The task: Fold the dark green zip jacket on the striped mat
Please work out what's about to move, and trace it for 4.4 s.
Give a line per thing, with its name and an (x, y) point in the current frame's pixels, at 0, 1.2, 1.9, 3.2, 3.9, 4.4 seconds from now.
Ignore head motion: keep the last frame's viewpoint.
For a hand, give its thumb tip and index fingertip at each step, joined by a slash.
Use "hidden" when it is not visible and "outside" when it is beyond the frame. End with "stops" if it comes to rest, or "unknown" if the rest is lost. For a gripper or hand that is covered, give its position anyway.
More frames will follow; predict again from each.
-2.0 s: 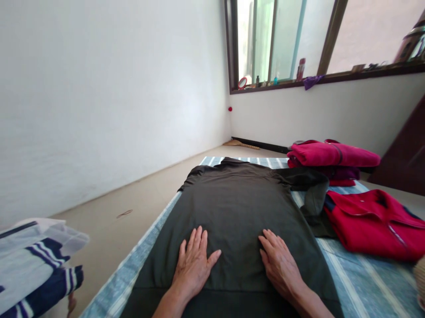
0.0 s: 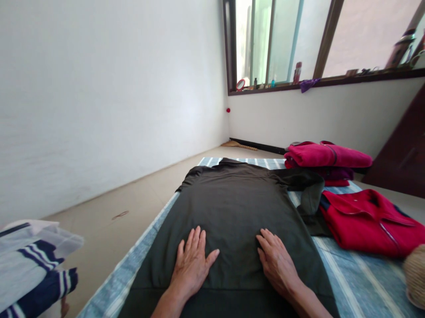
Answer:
dark green zip jacket: (233, 221) (233, 221) (237, 218) (236, 212) stops
right hand: (262, 249)/(256, 238) outside (256, 277)/(258, 293) (256, 250)/(255, 247) (259, 290)/(258, 288) (260, 286)/(256, 281)

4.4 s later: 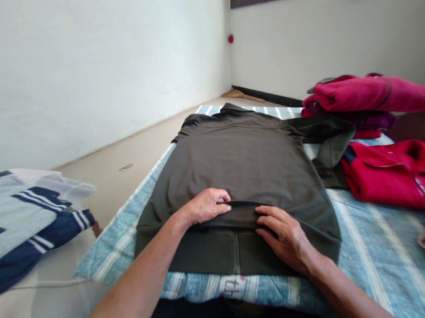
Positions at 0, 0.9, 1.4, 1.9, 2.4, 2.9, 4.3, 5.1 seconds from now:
dark green zip jacket: (238, 163) (239, 163) (238, 163) (239, 164) (239, 163) (239, 164) (240, 167) (240, 172)
left hand: (232, 209)/(231, 208) (230, 208)/(229, 202) (237, 226)/(239, 227) (238, 213)/(233, 224) (236, 213)/(231, 222) (234, 213)/(231, 221) (218, 219)/(223, 217) (208, 263)/(208, 276)
right hand: (261, 230)/(257, 226) (263, 223)/(259, 228) (264, 222)/(260, 229) (265, 218)/(258, 222) (265, 216)/(258, 219) (264, 217)/(258, 219) (275, 220)/(271, 221) (301, 289)/(285, 289)

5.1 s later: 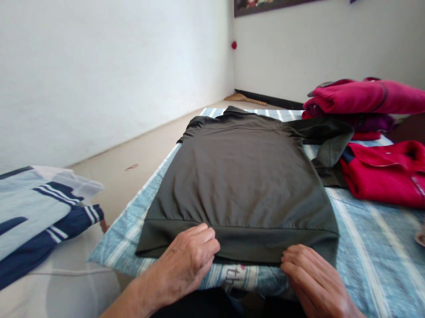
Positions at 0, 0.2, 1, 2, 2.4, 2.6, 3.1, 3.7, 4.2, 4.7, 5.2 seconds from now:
left hand: (210, 252)/(211, 264) (209, 251)/(210, 263) (216, 216)/(221, 217) (223, 214)/(227, 193) (222, 200)/(228, 189) (223, 199)/(228, 190) (222, 203)/(228, 191) (249, 238)/(256, 234) (166, 230)/(173, 210) (168, 230)/(169, 215) (162, 229)/(160, 210)
right hand: (297, 275)/(282, 275) (295, 274)/(281, 270) (285, 244)/(273, 235) (276, 195)/(270, 190) (278, 188)/(274, 185) (278, 188)/(274, 184) (278, 188)/(273, 183) (276, 190)/(274, 185) (274, 196)/(272, 189) (212, 224)/(202, 218) (194, 207)/(190, 214)

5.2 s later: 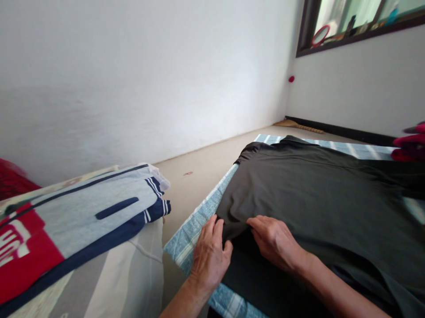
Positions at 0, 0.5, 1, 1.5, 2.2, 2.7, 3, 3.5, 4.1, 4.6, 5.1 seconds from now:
left hand: (223, 238)/(224, 220) (223, 220)/(226, 211) (235, 214)/(234, 207) (240, 213)/(240, 206) (239, 211)/(239, 205) (241, 209)/(241, 208) (245, 214)/(241, 209) (243, 224)/(242, 210) (242, 224)/(242, 209) (241, 224)/(241, 210) (240, 217)/(240, 209)
right hand: (256, 229)/(250, 234) (256, 218)/(249, 214) (260, 207)/(254, 204) (263, 204)/(257, 199) (247, 220)/(246, 212) (256, 210)/(245, 208) (257, 208)/(245, 205) stops

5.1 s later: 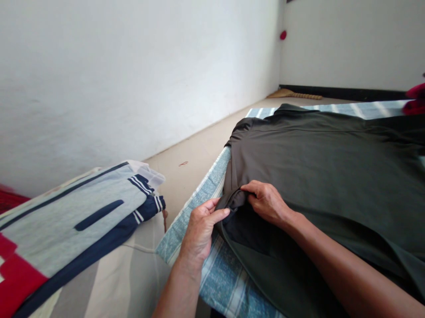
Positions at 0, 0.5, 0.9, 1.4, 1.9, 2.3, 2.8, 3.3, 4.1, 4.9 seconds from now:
left hand: (231, 210)/(231, 199) (228, 207)/(230, 196) (228, 206)/(229, 197) (229, 210)/(231, 197) (231, 213)/(231, 201) (230, 211)/(230, 200) (232, 217)/(231, 202) (231, 218)/(232, 202) (227, 218)/(225, 201) (231, 217)/(228, 214)
right hand: (251, 196)/(238, 191) (252, 196)/(238, 192) (252, 196)/(238, 192) (252, 197)/(238, 192) (252, 197)/(238, 192) (251, 197)/(238, 192) (252, 197)/(238, 192) (252, 197)/(239, 192) (238, 221)/(231, 217) (238, 220)/(234, 220)

